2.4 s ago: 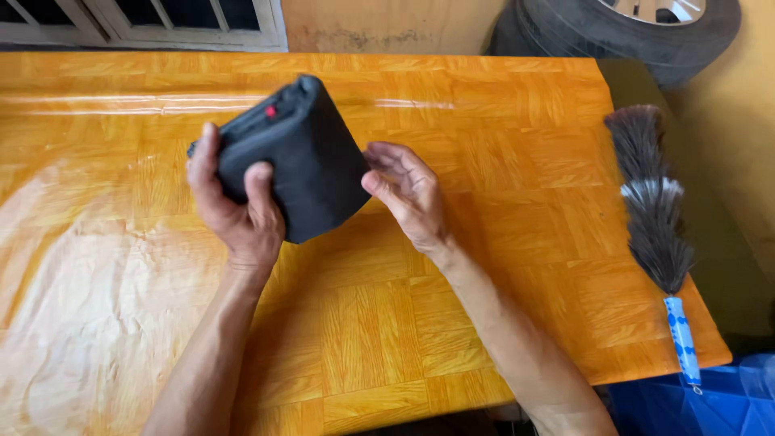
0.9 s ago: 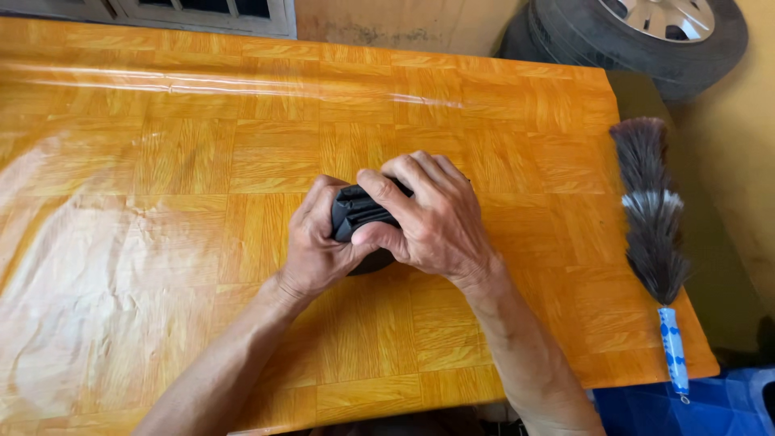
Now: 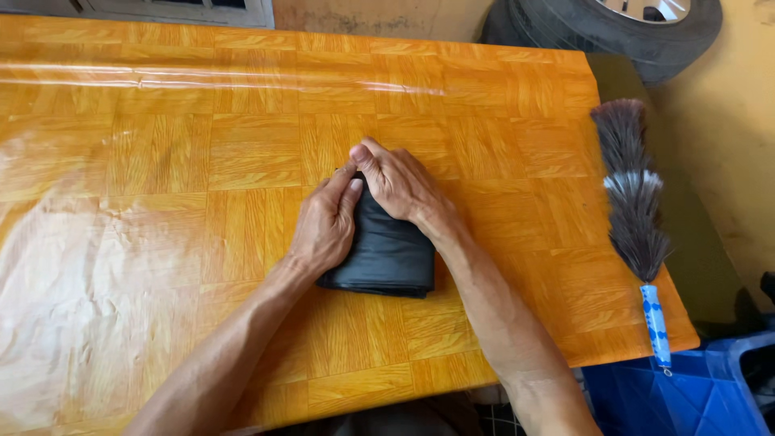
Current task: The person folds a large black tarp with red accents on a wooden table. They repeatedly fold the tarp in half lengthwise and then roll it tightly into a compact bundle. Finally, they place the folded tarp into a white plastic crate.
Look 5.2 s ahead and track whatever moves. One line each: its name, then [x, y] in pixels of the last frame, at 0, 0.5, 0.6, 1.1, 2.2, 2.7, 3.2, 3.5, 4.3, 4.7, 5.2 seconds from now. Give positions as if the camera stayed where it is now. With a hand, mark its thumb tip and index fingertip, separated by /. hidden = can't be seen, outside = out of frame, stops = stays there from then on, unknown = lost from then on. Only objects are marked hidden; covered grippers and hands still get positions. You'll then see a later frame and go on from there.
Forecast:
folded black tarp: [381, 242] [344, 207] [340, 208] [337, 177] [364, 251] [358, 206] [365, 210] [361, 211] [371, 195] [375, 201] [367, 211]
left hand: [361, 182]/[364, 153] [314, 164]/[310, 136] [308, 164]/[304, 140] [309, 164]/[300, 133] [263, 133]/[272, 126] [368, 202]/[314, 171] [370, 217]/[341, 183] [338, 190]/[338, 177] [354, 182]/[331, 192] [345, 183]/[336, 211] [333, 160]/[323, 185]
right hand: [357, 145]/[360, 172] [329, 171]/[344, 130] [313, 189]/[337, 145] [348, 216]/[329, 164] [342, 196]/[340, 164] [413, 159]/[398, 155] [433, 154]/[416, 168] [422, 152]/[410, 172] [421, 120]/[417, 157] [423, 118]/[416, 158] [403, 121]/[400, 165]

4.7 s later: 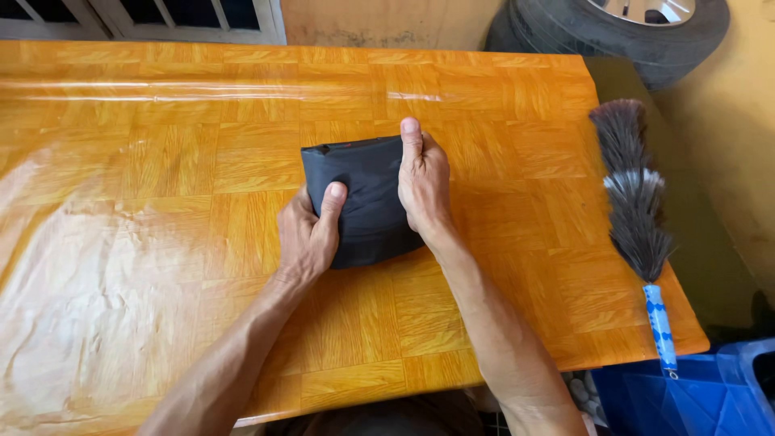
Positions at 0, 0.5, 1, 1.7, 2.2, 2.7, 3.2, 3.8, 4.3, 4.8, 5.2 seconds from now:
folded black tarp: [366, 201] [358, 211] [357, 212] [340, 213] [271, 200] [185, 199] [199, 196] [197, 196] [195, 196] [198, 195] [211, 207]
left hand: [336, 183]/[329, 211] [324, 162]/[315, 186] [320, 164]/[311, 180] [347, 197]/[277, 131] [263, 186]/[242, 146] [126, 165]/[122, 150] outside outside outside unknown
right hand: [410, 121]/[407, 159] [390, 123]/[390, 167] [387, 125]/[385, 167] [357, 140]/[369, 167] [274, 128]/[304, 150] [169, 125]/[216, 143] [173, 127]/[222, 155] [169, 126]/[216, 156] [164, 126]/[214, 147] [168, 125]/[217, 146] [181, 137]/[229, 155]

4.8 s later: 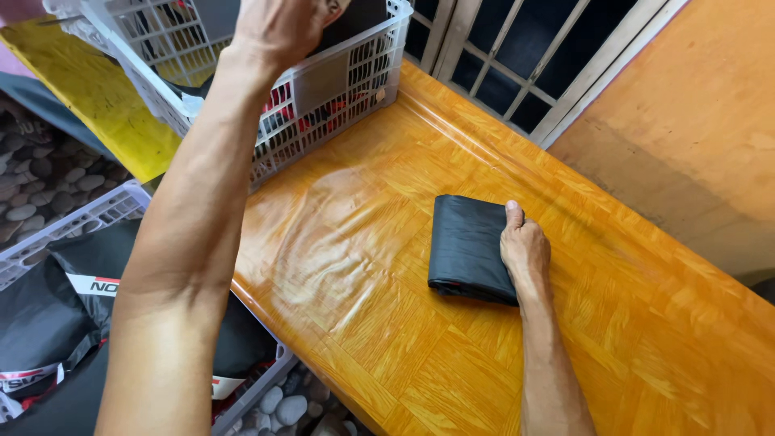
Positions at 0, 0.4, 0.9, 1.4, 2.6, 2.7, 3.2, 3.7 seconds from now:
folded black tarp: [476, 249] [479, 265] [617, 381] outside outside outside outside outside
black pouch with red trim: hidden [412, 136] [562, 277] [650, 326] [650, 322] [652, 321] [675, 358] [662, 365]
right hand: [514, 201]/[514, 228] [516, 215]/[516, 239] [680, 333]/[659, 354] outside outside outside outside outside

